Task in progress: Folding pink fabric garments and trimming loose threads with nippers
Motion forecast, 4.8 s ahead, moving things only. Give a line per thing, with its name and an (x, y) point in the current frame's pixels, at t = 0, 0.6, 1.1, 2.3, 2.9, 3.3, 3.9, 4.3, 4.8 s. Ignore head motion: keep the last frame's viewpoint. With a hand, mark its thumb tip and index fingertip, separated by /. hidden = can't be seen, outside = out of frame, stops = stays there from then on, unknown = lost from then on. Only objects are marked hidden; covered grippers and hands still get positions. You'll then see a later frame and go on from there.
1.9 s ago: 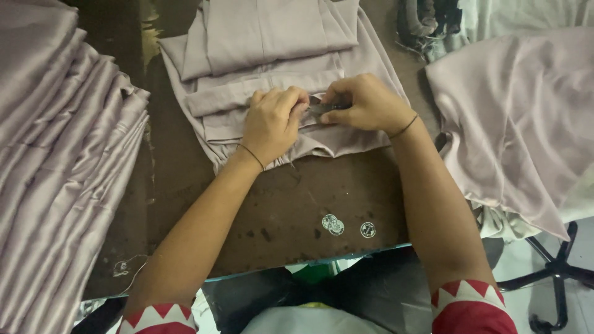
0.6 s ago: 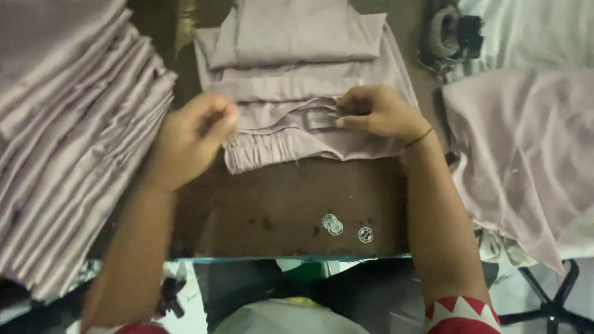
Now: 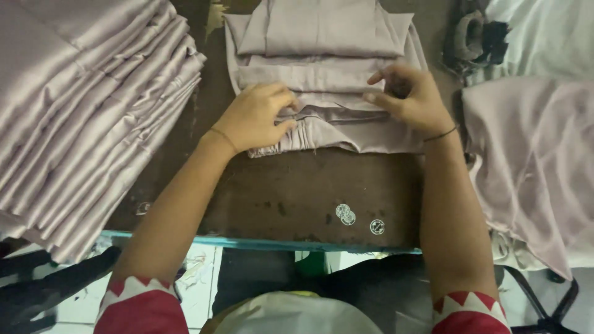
small black thread nippers: (394, 88) (397, 90) (397, 99) (417, 71) (401, 87) (405, 92) (412, 93) (402, 90) (425, 69)
left hand: (294, 124)/(294, 112) (258, 94)/(257, 90) (257, 92)/(258, 85) (295, 79)/(299, 64) (301, 90)/(310, 76) (306, 115)/(302, 112) (288, 103)/(293, 87) (251, 89)/(251, 83) (261, 77)/(263, 76)
right hand: (367, 98)/(373, 84) (382, 99)/(380, 80) (383, 111)/(379, 95) (402, 71)/(410, 51) (389, 94)/(386, 80) (392, 97)/(389, 99) (393, 110)/(389, 84) (397, 100)/(387, 96) (410, 63)/(402, 53)

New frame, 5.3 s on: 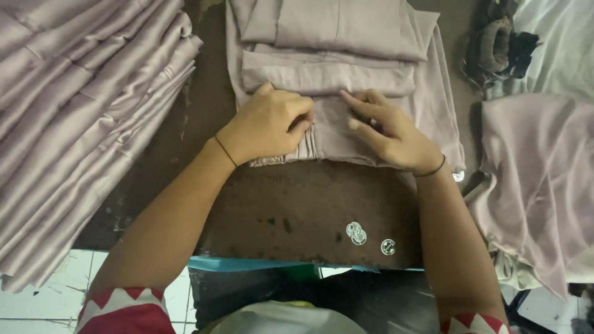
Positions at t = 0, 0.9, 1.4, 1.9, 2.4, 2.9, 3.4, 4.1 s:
pink satin trousers with elastic waistband: (336, 76) (341, 84) (346, 79) (340, 79) (344, 84) (339, 89) (338, 93) (343, 97)
small black thread nippers: (373, 123) (410, 134) (412, 112) (409, 86) (425, 121) (350, 148) (344, 152) (435, 109)
left hand: (306, 130)/(307, 122) (330, 167)/(308, 151) (312, 113)/(320, 103) (322, 169)/(325, 145) (327, 140)/(324, 142) (328, 142)/(328, 136) (328, 136)/(328, 140) (339, 184)/(308, 186)
right hand: (354, 124)/(341, 94) (379, 152)/(381, 126) (398, 128)/(399, 109) (390, 101)/(409, 76) (386, 123)/(380, 95) (339, 161)/(339, 149) (337, 164)/(332, 153) (416, 118)/(419, 103)

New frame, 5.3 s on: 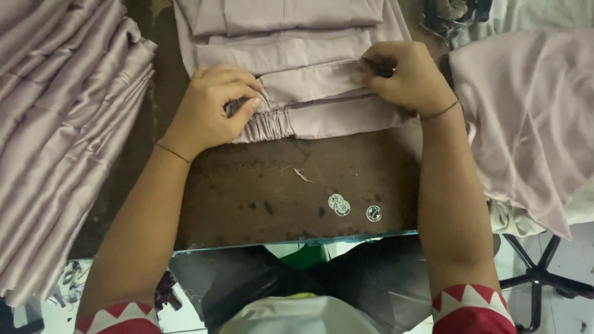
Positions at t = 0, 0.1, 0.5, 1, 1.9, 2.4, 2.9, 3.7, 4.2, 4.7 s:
small black thread nippers: (377, 67) (368, 71) (379, 66) (380, 82) (363, 90) (367, 90) (362, 89) (370, 86) (378, 79) (382, 75)
right hand: (356, 78)/(367, 74) (350, 84)/(358, 76) (365, 75)/(365, 73) (369, 91)/(374, 81) (364, 93)/(367, 93) (363, 95)/(368, 92) (357, 94)/(359, 88) (367, 89)/(374, 87) (368, 84)/(376, 83) (372, 81)/(375, 79)

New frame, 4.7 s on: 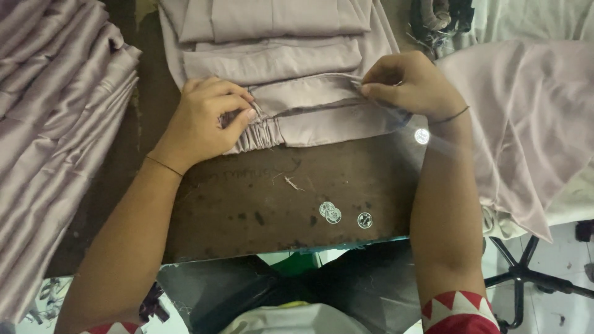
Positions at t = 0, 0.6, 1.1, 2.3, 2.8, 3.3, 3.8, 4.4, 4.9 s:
small black thread nippers: (371, 83) (352, 94) (353, 93) (353, 95) (353, 96) (352, 96) (352, 94) (365, 81) (408, 45)
left hand: (252, 114)/(251, 115) (251, 113)/(250, 115) (251, 113)/(250, 115) (252, 112)/(251, 115) (251, 112)/(250, 114) (251, 112)/(251, 115) (252, 113)/(252, 114) (251, 111)/(248, 111) (194, 66)/(178, 111)
right hand: (361, 90)/(364, 87) (350, 99)/(355, 94) (350, 98)/(358, 94) (350, 99)/(357, 96) (351, 99)/(356, 97) (350, 101)/(355, 96) (350, 99)/(355, 95) (351, 89)/(356, 89) (381, 38)/(383, 23)

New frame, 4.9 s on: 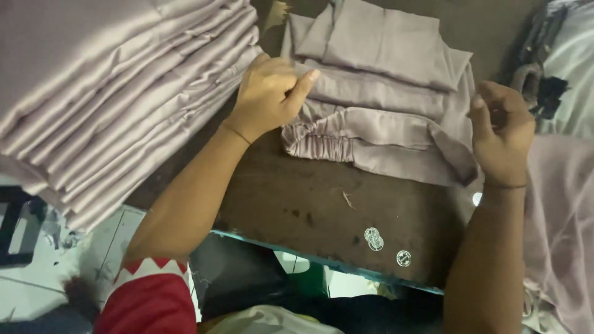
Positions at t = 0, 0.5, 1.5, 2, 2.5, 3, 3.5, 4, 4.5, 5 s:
small black thread nippers: (495, 113) (470, 116) (379, 134) (334, 143) (348, 126) (356, 122) (333, 125) (333, 130) stops
left hand: (313, 75)/(282, 106) (308, 117)/(290, 116) (284, 132)/(283, 119) (301, 89)/(308, 88) (295, 93)/(288, 60) (307, 113)/(311, 110) (311, 98)/(314, 99) (318, 104)/(320, 104) (317, 104)/(320, 106) (319, 106)/(321, 110)
right hand: (473, 100)/(476, 88) (449, 102)/(460, 90) (397, 162)/(420, 122) (324, 147)/(320, 130) (345, 130)/(339, 108) (356, 124)/(347, 107) (327, 135)/(331, 105) (320, 135)/(326, 118) stops

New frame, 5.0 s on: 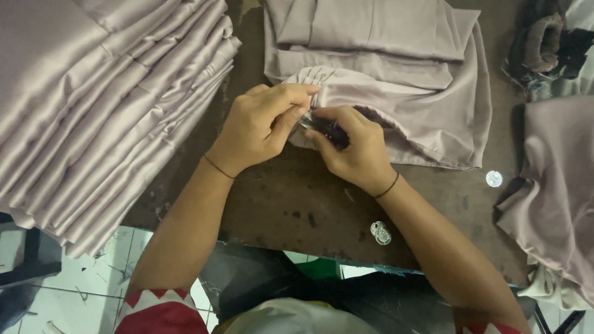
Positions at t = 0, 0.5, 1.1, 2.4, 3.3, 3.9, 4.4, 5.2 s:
pink satin trousers with elastic waistband: (376, 80) (375, 80) (379, 89) (378, 95) (374, 104) (371, 92) (376, 90) (371, 79)
small black thread nippers: (325, 129) (327, 127) (506, 75) (466, 124) (466, 125) (465, 125) (519, 128) (540, 82)
left hand: (305, 106)/(307, 110) (302, 104)/(303, 106) (179, 224)/(175, 231) (287, 114)/(287, 76) unknown
right hand: (309, 132)/(314, 113) (323, 113)/(329, 106) (503, 54)/(508, 62) (455, 143)/(454, 130) (446, 142)/(451, 131) (469, 149)/(461, 120) (511, 142)/(504, 132) (519, 81)/(526, 60)

